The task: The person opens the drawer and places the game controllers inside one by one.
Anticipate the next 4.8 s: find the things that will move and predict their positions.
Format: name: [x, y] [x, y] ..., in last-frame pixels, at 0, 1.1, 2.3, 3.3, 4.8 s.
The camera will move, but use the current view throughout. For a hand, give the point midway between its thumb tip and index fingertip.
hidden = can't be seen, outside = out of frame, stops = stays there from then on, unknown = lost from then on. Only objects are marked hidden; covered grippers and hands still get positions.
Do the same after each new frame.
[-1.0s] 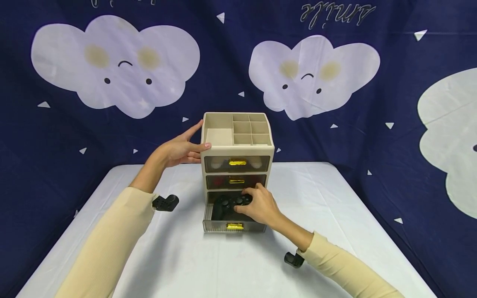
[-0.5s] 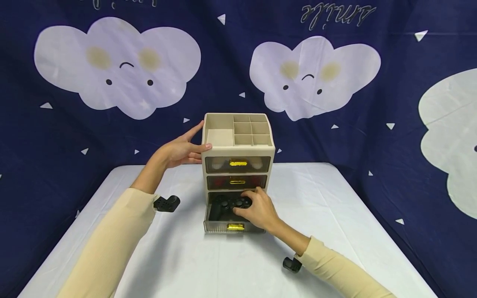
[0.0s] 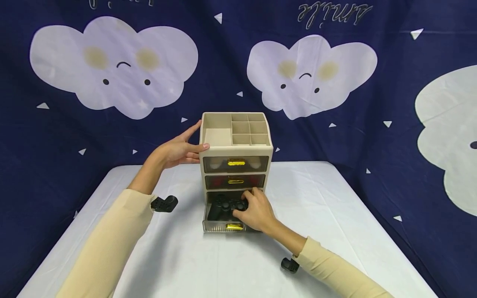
black game controller: [230, 208] [233, 209] [238, 202] stops
clear plastic drawer with gold handle: [234, 222] [234, 222] [235, 222] [240, 215] [236, 201]
right hand: [238, 207] [241, 205] [257, 209] [259, 198] [257, 193]

